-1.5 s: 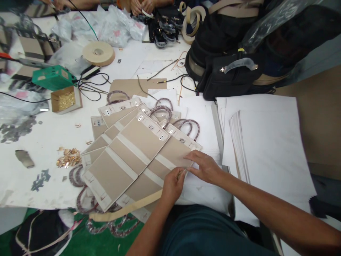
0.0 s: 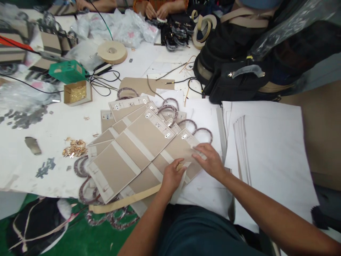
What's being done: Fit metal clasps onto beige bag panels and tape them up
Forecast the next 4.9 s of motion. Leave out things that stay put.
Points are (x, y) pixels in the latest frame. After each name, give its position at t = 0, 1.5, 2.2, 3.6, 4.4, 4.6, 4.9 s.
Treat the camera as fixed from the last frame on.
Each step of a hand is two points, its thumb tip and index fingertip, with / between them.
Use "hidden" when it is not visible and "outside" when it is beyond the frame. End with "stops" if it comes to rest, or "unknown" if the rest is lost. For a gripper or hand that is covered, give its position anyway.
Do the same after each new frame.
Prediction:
long beige tape strip: (137, 197) (138, 195) (134, 203) (126, 204) (127, 206) (126, 208) (125, 212)
beige bag panel with handles: (169, 171) (164, 176) stops
left hand: (184, 167)/(185, 160) (180, 161)/(180, 158) (179, 165)/(177, 154) (167, 157)/(169, 160) (161, 162)/(163, 157) (161, 164)/(161, 154) (161, 163)/(159, 156)
right hand: (194, 154)/(192, 149) (185, 135)/(185, 135) (183, 154)/(183, 151) (170, 146)/(172, 148) (153, 127)/(153, 127) (153, 124)/(152, 121) (154, 129)/(152, 127)

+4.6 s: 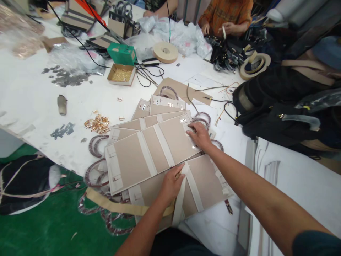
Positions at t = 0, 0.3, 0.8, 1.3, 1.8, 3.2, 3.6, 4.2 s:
long beige tape strip: (136, 210) (135, 215) (137, 215) (137, 211) (136, 215) (129, 209) (125, 208) (170, 223)
beige bag panel with handles: (153, 151) (153, 151) (153, 151) (153, 151) (153, 151) (153, 151) (150, 151) (146, 147)
left hand: (184, 175)/(185, 164) (187, 176)/(184, 166) (192, 175)/(194, 179) (188, 173)/(189, 175) (188, 177)/(188, 166) (178, 160)/(180, 162) (179, 158)/(179, 160) (186, 169)/(183, 169)
right hand: (188, 131)/(188, 127) (194, 138)/(192, 134) (198, 168)/(199, 171) (195, 148)/(194, 150) (203, 143)/(201, 140) (182, 121)/(182, 122) (202, 116)/(198, 117) (194, 143)/(195, 134)

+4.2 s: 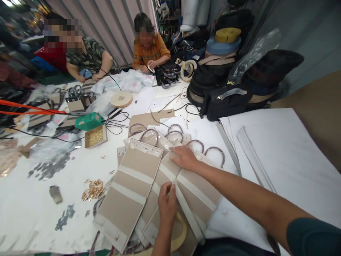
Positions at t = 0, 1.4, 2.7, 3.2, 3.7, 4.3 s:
long beige tape strip: (178, 240) (160, 254) outside outside outside outside
left hand: (174, 185)/(174, 186) (199, 186)/(201, 190) (202, 189)/(203, 193) (206, 197)/(198, 185) (203, 195)/(206, 195) (193, 187)/(196, 188)
right hand: (172, 159)/(170, 150) (203, 182)/(206, 185) (200, 164)/(202, 162) (202, 189)/(199, 185) (207, 192)/(208, 192) (189, 158)/(190, 159)

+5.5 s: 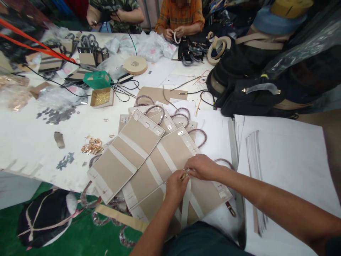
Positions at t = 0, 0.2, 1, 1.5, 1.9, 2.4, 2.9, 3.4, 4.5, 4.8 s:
long beige tape strip: (137, 225) (137, 223) (133, 218) (133, 222) (127, 233) (115, 229) (120, 215) (121, 218) (146, 193) (163, 166)
left hand: (188, 177)/(189, 177) (185, 174)/(187, 179) (183, 168)/(183, 171) (183, 173)/(181, 166) (178, 170)/(177, 170) (170, 165)/(173, 168) (169, 162)/(170, 163) (171, 165)/(168, 157) (162, 146)/(164, 147) (160, 129)/(161, 130)
right hand: (189, 172)/(187, 172) (189, 170)/(192, 172) (181, 132)/(182, 132) (186, 137)/(190, 130) (179, 167)/(178, 170) (175, 159)/(176, 162) (166, 127)/(166, 129) (167, 124)/(168, 124) (165, 118)/(166, 119) (163, 116)/(164, 117)

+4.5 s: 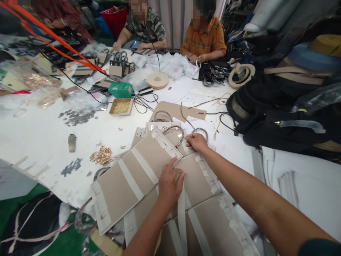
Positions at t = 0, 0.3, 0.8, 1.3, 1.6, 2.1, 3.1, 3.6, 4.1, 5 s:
long beige tape strip: (160, 238) (179, 198) (147, 190) (154, 211) (150, 216) (145, 242) outside (142, 200) (169, 173) (144, 202)
beige bag panel with handles: (136, 176) (134, 176) (138, 189) (145, 193) (145, 194) (145, 190) stops
left hand: (183, 173)/(184, 174) (180, 150)/(180, 151) (190, 190)/(191, 192) (203, 209)/(203, 208) (202, 212)/(205, 211) (189, 228)/(187, 233) (200, 203)/(202, 206) (174, 170)/(176, 174) (175, 172)/(176, 170) (182, 172)/(178, 179)
right hand: (186, 137)/(186, 139) (183, 135)/(184, 136) (180, 134)/(181, 134) (180, 134)/(180, 134) (179, 135)/(180, 135) (184, 136)/(184, 136) (206, 199)/(206, 201) (181, 127)/(182, 129) (175, 127)/(176, 126) (179, 165)/(180, 168)

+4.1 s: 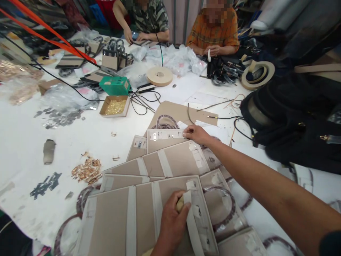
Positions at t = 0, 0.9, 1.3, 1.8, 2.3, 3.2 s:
long beige tape strip: (180, 204) outside outside outside (143, 253) outside
left hand: (189, 205)/(190, 199) (203, 212)/(197, 221) (209, 214)/(208, 210) (197, 204)/(198, 211) (189, 200)/(191, 203) (189, 212)/(185, 205)
right hand: (184, 136)/(185, 134) (202, 204)/(204, 209) (211, 204)/(213, 208) (202, 204)/(205, 204) (175, 135)/(176, 137) (177, 186)/(175, 182)

